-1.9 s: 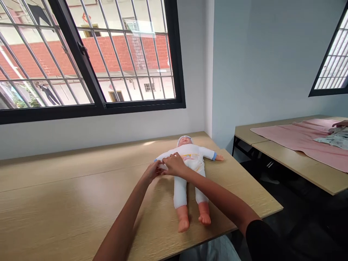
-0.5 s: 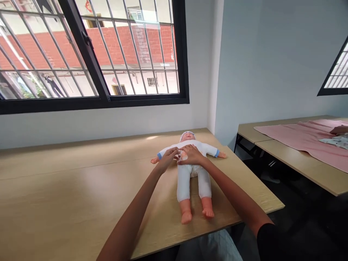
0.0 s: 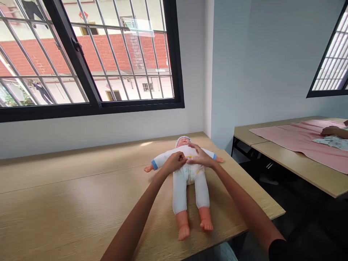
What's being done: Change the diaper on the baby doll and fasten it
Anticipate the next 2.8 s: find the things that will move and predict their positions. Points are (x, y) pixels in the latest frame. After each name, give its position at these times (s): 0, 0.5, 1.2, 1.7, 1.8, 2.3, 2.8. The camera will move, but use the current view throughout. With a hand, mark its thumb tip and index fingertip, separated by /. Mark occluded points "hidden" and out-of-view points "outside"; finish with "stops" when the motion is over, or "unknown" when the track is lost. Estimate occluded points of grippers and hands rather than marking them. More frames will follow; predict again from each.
left hand: (186, 160)/(182, 162) (183, 161)/(184, 160) (172, 155)/(172, 157) (161, 165)/(158, 161) (161, 165)/(157, 164) (157, 163)/(154, 169) (154, 160)/(148, 168)
right hand: (187, 162)/(188, 144) (217, 153)/(216, 152) (219, 153)/(218, 156) (218, 153)/(219, 155) stops

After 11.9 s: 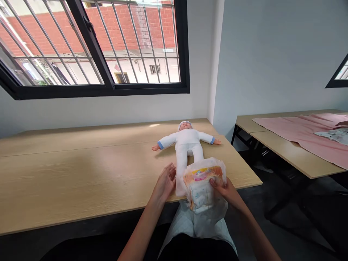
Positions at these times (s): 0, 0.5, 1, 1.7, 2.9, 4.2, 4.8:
baby doll in white outfit: (188, 140) (186, 138) (183, 137) (185, 130) (185, 139) stops
white diaper with orange print: (205, 188) (213, 183) (240, 137) (194, 172) (189, 164) (188, 173) (191, 153)
right hand: (211, 181)/(207, 175) (226, 167)/(220, 169) (238, 150)/(237, 140) (198, 189)/(190, 171) (200, 179)/(195, 175) (204, 180)/(199, 180) (200, 151)/(198, 150)

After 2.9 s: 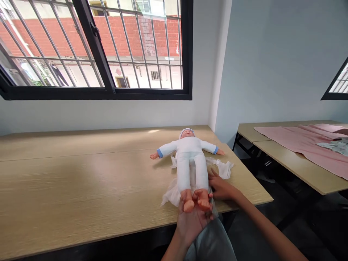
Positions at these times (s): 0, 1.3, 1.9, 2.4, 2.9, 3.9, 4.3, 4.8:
white diaper with orange print: (192, 176) (192, 188) (195, 165) (191, 155) stops
left hand: (186, 191)/(201, 193) (179, 187)/(175, 167) (185, 169)/(187, 168) (182, 149)/(177, 154) (182, 147)/(180, 155) (171, 148)/(171, 148) (209, 148)/(210, 145) (210, 156)/(207, 160)
right hand: (206, 195)/(199, 189) (210, 195)/(205, 195) (206, 163)/(203, 161) (199, 146)/(199, 148) (201, 146)/(202, 149) (208, 149)/(207, 149) (211, 178)/(209, 173) (208, 164)/(207, 163)

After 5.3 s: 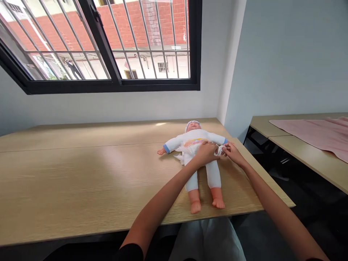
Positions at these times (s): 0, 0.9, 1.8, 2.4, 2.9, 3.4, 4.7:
left hand: (221, 158)/(218, 155) (215, 148)/(218, 144) (221, 146)/(217, 149) (216, 146)/(216, 148) (216, 146)/(217, 149) (218, 145)/(218, 144) (218, 149)/(218, 153)

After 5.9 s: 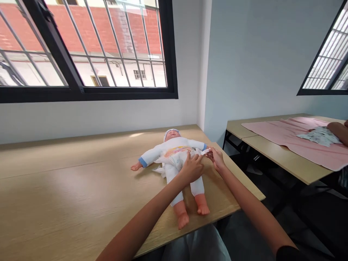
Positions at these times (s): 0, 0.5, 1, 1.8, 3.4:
left hand: (204, 169)/(200, 171) (204, 169)/(201, 170) (204, 170)/(201, 171) (203, 172)/(202, 173) (165, 164)/(157, 163)
right hand: (209, 146)/(210, 150) (210, 148)/(210, 150) (210, 149)/(210, 150) (190, 147)/(192, 148) (197, 151)/(198, 156)

